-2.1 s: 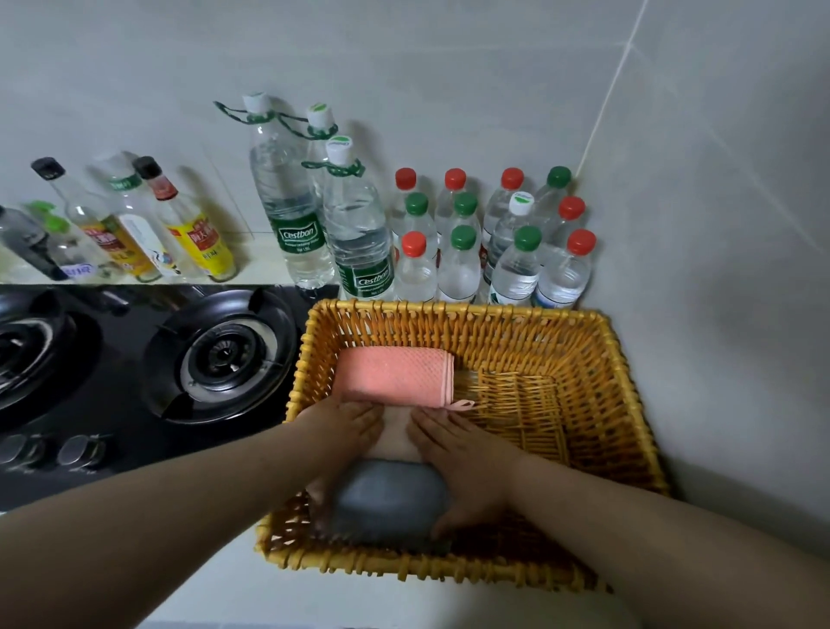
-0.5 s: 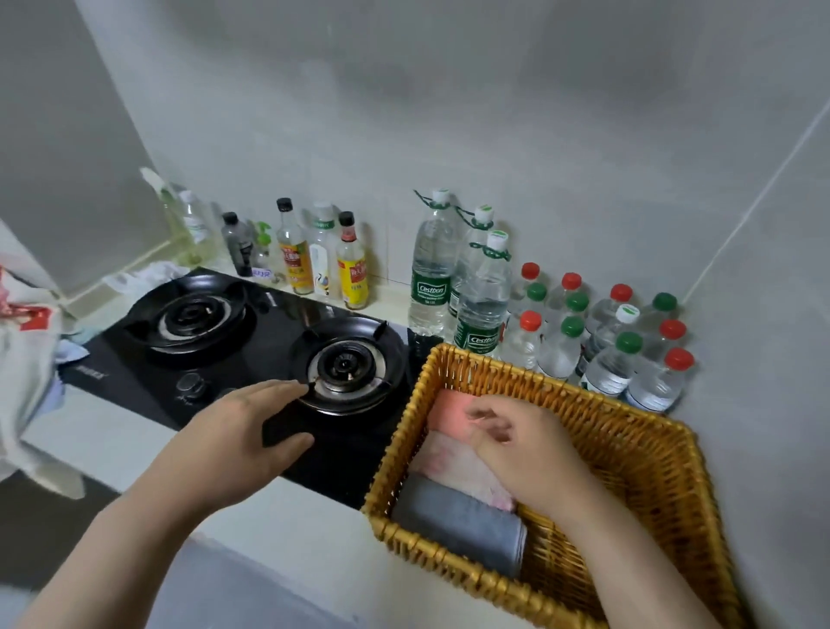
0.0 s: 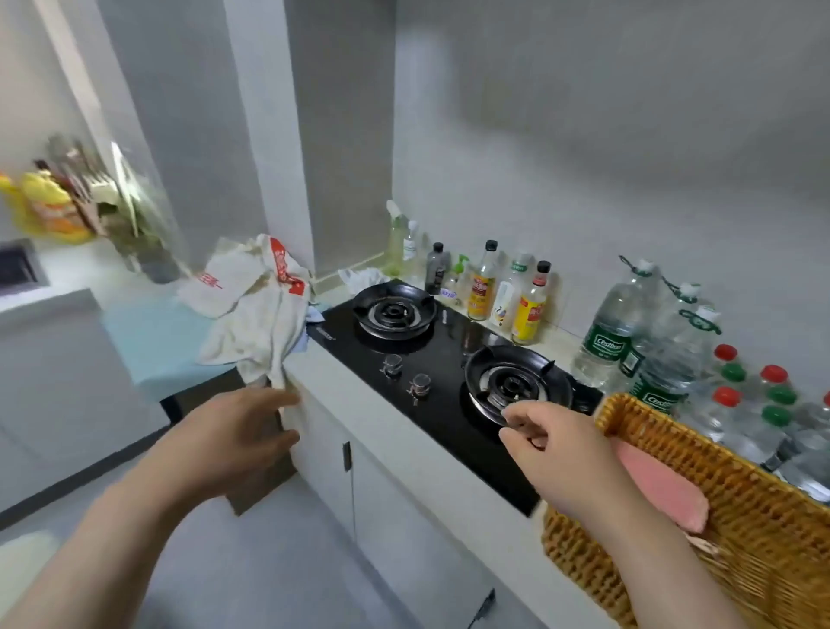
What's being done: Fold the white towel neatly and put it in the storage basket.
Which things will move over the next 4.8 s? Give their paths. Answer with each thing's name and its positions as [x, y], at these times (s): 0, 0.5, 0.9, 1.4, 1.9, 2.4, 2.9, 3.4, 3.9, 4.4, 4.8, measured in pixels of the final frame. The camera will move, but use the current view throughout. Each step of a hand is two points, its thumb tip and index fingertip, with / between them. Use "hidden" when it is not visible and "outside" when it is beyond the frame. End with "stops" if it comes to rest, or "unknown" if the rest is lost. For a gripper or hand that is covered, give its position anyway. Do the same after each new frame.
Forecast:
white towel with red lettering: [226, 279] [226, 279] [226, 279] [226, 279] [226, 279] [226, 279] [226, 279] [226, 279] [252, 298] [241, 289] [218, 286]
left hand: [297, 433]/[303, 396] outside outside [46, 302]/[52, 293] [98, 241]/[102, 238] [132, 232]/[139, 229] [163, 247]/[175, 248] [231, 282]/[241, 271] [237, 286]/[238, 288] [194, 254]/[199, 253] [143, 239]/[143, 240]
right hand: [504, 427]/[496, 408] [322, 413]/[309, 409] [252, 370]/[246, 366] [233, 274]/[229, 274] [218, 230]/[214, 230] [220, 236]/[219, 235] [222, 264]/[222, 264] [246, 288]/[245, 287] [261, 294]/[273, 287] [258, 294]/[254, 298] [182, 281]/[197, 267]

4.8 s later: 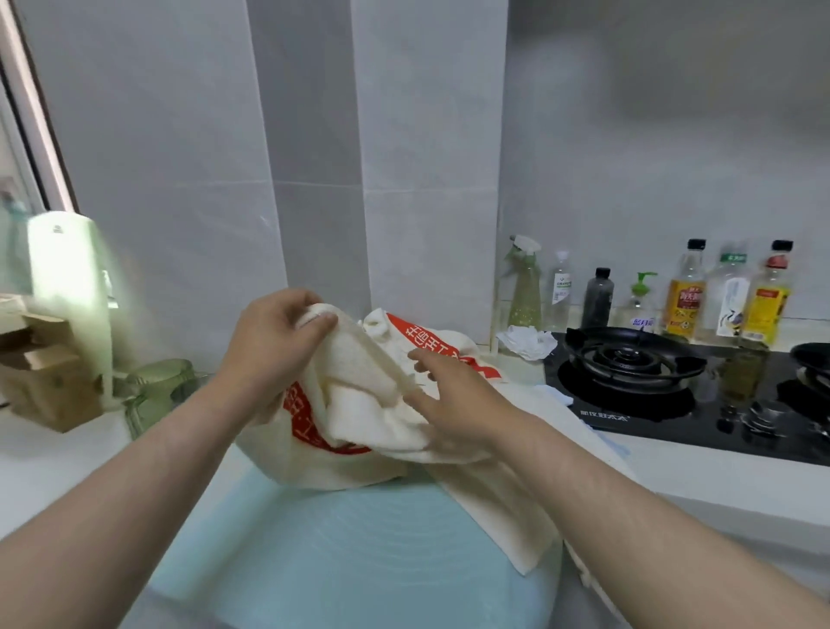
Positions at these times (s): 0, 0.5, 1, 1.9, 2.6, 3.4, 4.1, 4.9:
white towel with red lettering: [357, 409] [327, 435] [322, 404] [359, 484] stops
left hand: [331, 311]/[331, 315] [203, 230]/[211, 235] [106, 222]/[102, 232] [391, 443]/[385, 416] [374, 413]/[363, 394] [384, 461]/[370, 482] [393, 466]/[410, 456] [381, 471]/[382, 474]
right hand: [404, 390]/[404, 357] [414, 397]/[417, 407] [495, 343]/[518, 362] [407, 450]/[393, 425] [376, 430]/[394, 457] [376, 457]/[386, 477] [376, 462]/[397, 480] [376, 464]/[396, 482]

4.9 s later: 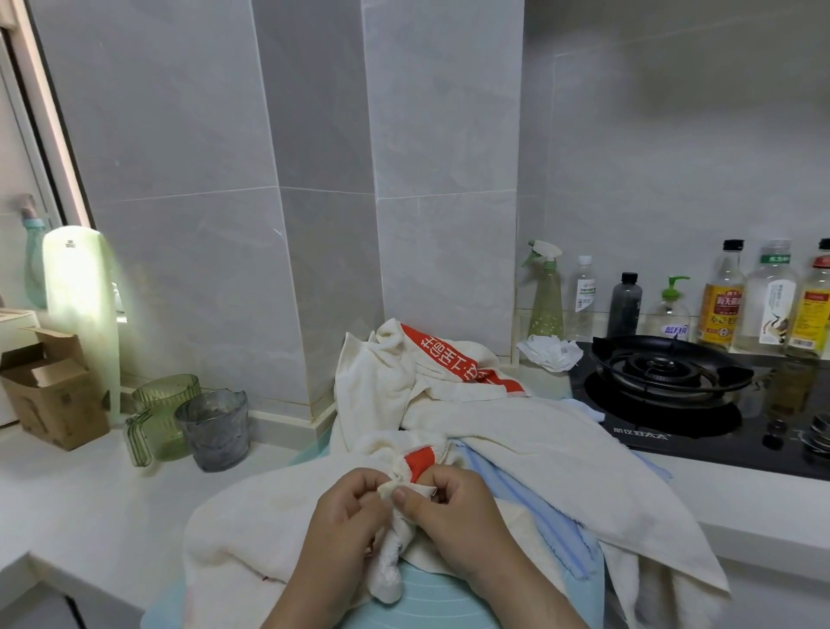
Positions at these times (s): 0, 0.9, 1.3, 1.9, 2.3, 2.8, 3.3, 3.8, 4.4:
white towel with red lettering: [370, 519] [312, 498] [244, 472] [256, 361] [279, 335] [351, 413] [394, 474] [384, 495] [387, 575]
left hand: [397, 501]/[398, 503] [198, 409]/[228, 421] [51, 318]/[105, 336] outside/[31, 191] outside [101, 269]/[106, 286] [263, 419]/[280, 429] [362, 500]/[357, 442] [312, 555]/[315, 534]
right hand: [391, 492]/[413, 513] [399, 474]/[376, 496] [392, 444]/[387, 457] [476, 228]/[480, 228] [547, 69]/[546, 59] [575, 254]/[569, 242] [513, 420]/[503, 411] [404, 504]/[401, 482] [459, 539]/[456, 558]

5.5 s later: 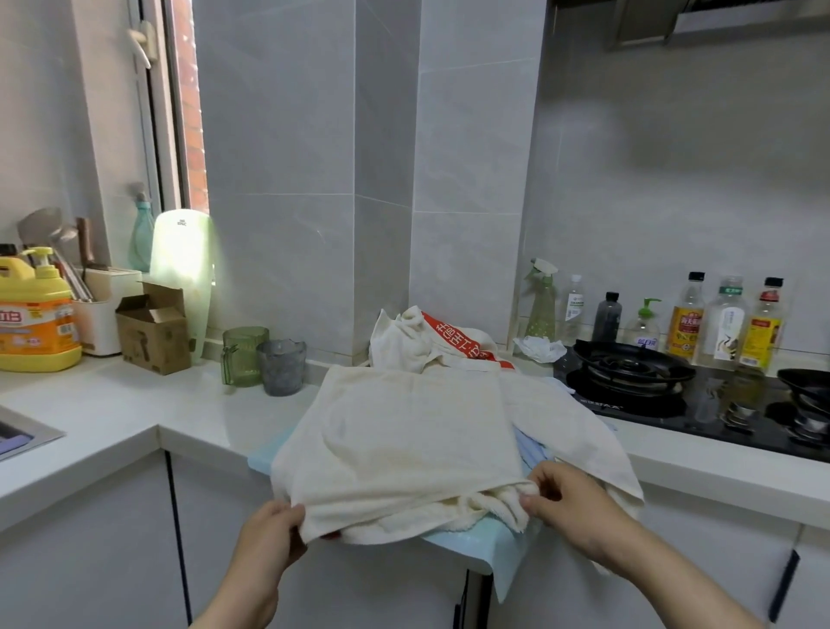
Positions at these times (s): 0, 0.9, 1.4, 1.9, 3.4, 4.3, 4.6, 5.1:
white towel with red lettering: [409, 447] [396, 459] [393, 469] [397, 453] [398, 477] [394, 440] [397, 447] [395, 437]
left hand: [303, 515]/[308, 514] [260, 514]/[269, 523] [246, 533]/[252, 510] [249, 464]/[259, 471] [292, 418]/[299, 420] [311, 368]/[314, 381] [323, 395]/[315, 405] [371, 425]/[369, 399]
right hand: [523, 502]/[536, 504] [538, 530]/[525, 522] [542, 571]/[513, 550] [546, 457]/[539, 459] [497, 422]/[485, 424] [501, 397]/[484, 394] [496, 410]/[481, 410] [520, 448]/[520, 457]

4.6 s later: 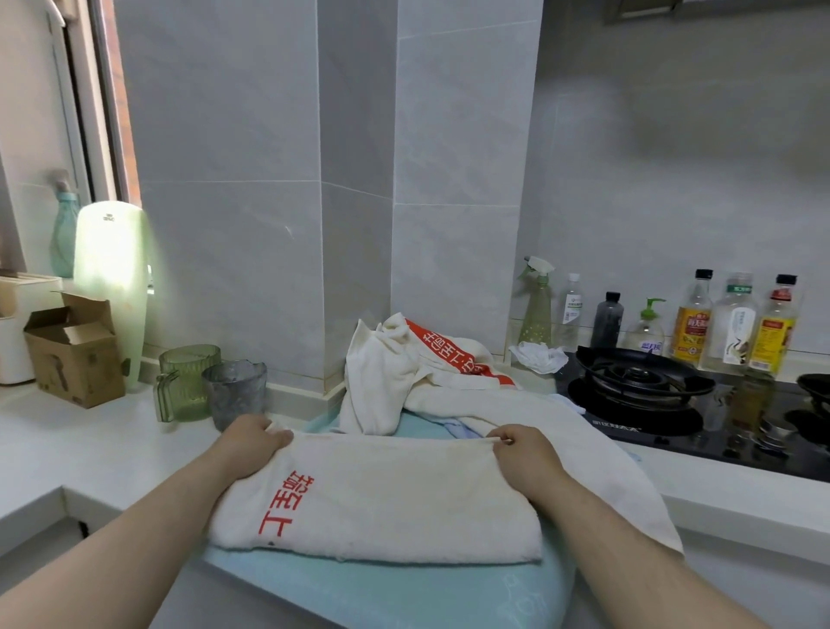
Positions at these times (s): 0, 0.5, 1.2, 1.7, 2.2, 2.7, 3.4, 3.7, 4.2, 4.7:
left hand: [288, 433]/[278, 446] [347, 487]/[345, 446] [388, 503]/[374, 461] [378, 494]/[376, 482] [194, 525]/[200, 527] [223, 519]/[223, 536] [348, 464]/[358, 443] [400, 485]/[391, 450] [399, 484]/[392, 449] [421, 511]/[396, 446]
right hand: [501, 445]/[483, 444] [540, 506]/[543, 520] [527, 536]/[529, 541] [464, 465]/[447, 450] [408, 490]/[396, 493] [408, 488]/[394, 482] [426, 484]/[399, 484] [545, 476]/[528, 465] [494, 491]/[485, 466] [488, 515]/[474, 460]

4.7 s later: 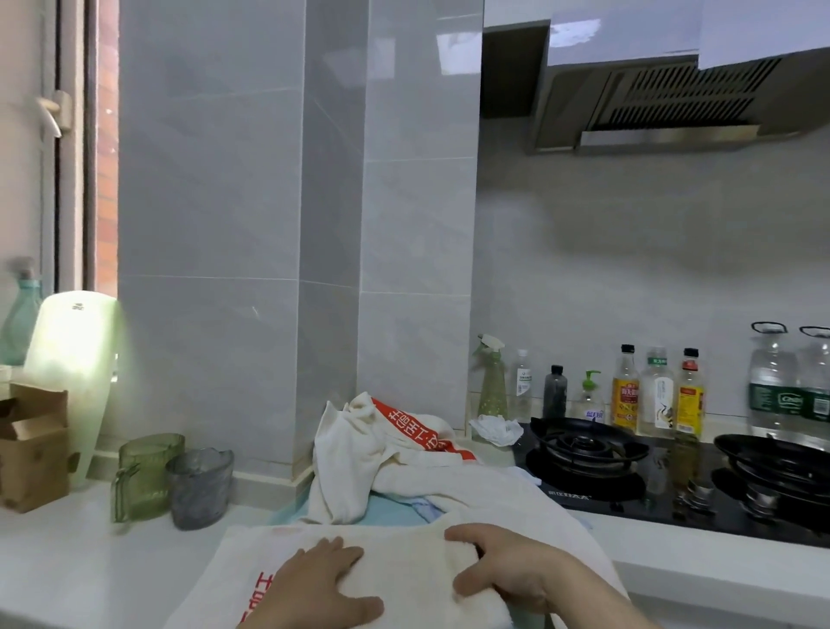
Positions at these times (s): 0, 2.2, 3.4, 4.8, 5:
white towel with red lettering: [363, 581] [398, 597] [370, 627] [356, 559] [375, 536]
left hand: [392, 596]/[366, 530] [372, 563]/[389, 510] [358, 541]/[369, 524] [365, 464]/[362, 457] [358, 437]/[355, 431]
right hand: [456, 593]/[440, 538] outside/[434, 577] [398, 548]/[397, 544] [423, 511]/[413, 448] [465, 536]/[441, 480]

